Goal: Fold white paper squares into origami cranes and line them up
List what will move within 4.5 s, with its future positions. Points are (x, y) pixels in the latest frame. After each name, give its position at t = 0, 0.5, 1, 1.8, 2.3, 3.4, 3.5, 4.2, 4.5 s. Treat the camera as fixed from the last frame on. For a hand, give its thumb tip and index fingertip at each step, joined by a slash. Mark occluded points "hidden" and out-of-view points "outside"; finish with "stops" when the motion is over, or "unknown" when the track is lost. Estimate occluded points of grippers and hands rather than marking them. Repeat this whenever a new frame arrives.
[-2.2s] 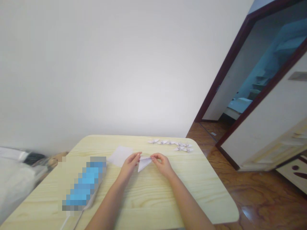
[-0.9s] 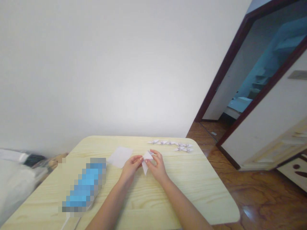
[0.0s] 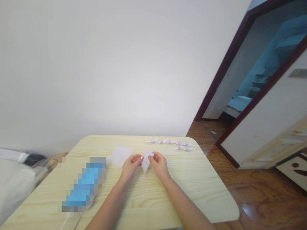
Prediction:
left hand: (143, 157)/(143, 157) (145, 158)/(144, 161) (145, 160)/(145, 161) (144, 159)/(143, 162) (146, 159)/(145, 162) (143, 157)/(143, 158) (144, 158)/(144, 159) (146, 162)/(145, 159) (144, 159)/(142, 158)
right hand: (149, 157)/(150, 155) (150, 155)/(151, 156) (149, 158)/(151, 154) (156, 152)/(154, 152) (147, 161)/(151, 155) (152, 156)/(153, 155) (150, 158)/(152, 155) (152, 158)/(153, 158) (150, 160)/(149, 160)

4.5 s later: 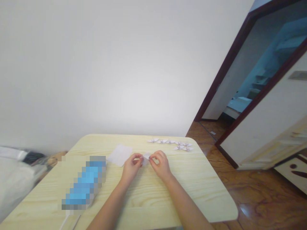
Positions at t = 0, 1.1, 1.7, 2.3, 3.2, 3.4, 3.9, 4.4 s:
folded white paper: (145, 160) (148, 155) (147, 155) (148, 155) (149, 155) (150, 154) (150, 154) (147, 156)
right hand: (150, 159)/(150, 159) (146, 161)/(145, 155) (145, 161)/(146, 159) (149, 157)/(149, 158) (151, 154)/(154, 150) (152, 154)/(155, 150) (151, 155)/(154, 149) (153, 155)/(152, 149)

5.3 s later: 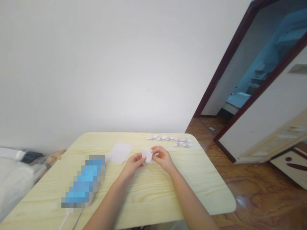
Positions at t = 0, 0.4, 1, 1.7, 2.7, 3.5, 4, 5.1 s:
right hand: (152, 157)/(152, 154) (152, 155)/(153, 155) (151, 155)/(151, 148) (151, 155)/(150, 154) (151, 156)/(149, 156) (149, 158)/(146, 159) (146, 158)/(147, 156) (146, 159)/(147, 159)

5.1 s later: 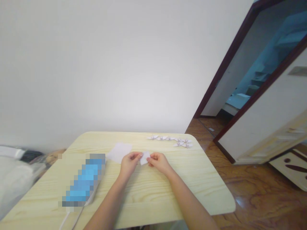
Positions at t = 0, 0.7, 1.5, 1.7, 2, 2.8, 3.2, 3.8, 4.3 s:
left hand: (142, 154)/(142, 155) (146, 157)/(144, 161) (114, 170)/(109, 160) (92, 180)/(90, 169) (81, 185)/(76, 172) (67, 188)/(84, 173) (70, 185)/(86, 170) (138, 161)/(136, 158) (142, 155)/(141, 156)
right hand: (146, 159)/(147, 159) (148, 154)/(149, 157) (148, 156)/(151, 160) (147, 157)/(149, 160) (145, 158)/(147, 149) (150, 158)/(150, 153) (150, 158)/(150, 153) (147, 158)/(148, 158) (150, 155)/(151, 155)

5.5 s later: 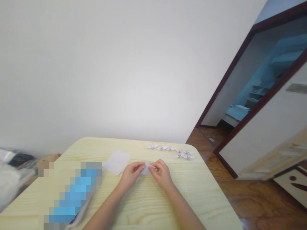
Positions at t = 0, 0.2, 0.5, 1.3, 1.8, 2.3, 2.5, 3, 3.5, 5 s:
left hand: (145, 166)/(146, 165) (145, 166)/(147, 166) (145, 167)/(146, 167) (146, 177)/(150, 174) (146, 177)/(149, 172) stops

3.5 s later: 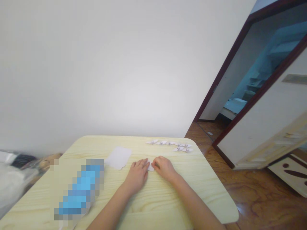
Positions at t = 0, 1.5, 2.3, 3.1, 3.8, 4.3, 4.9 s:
left hand: (146, 171)/(151, 164) (145, 172)/(151, 164) (146, 166)/(152, 159) (146, 166)/(153, 160) (144, 175)/(150, 167) (144, 172)/(151, 165) (149, 179)/(152, 172)
right hand: (155, 165)/(154, 166) (153, 165)/(152, 165) (152, 165)/(151, 165) (156, 171)/(152, 166) (163, 169)/(154, 162) (161, 170)/(152, 163) (159, 170)/(152, 166)

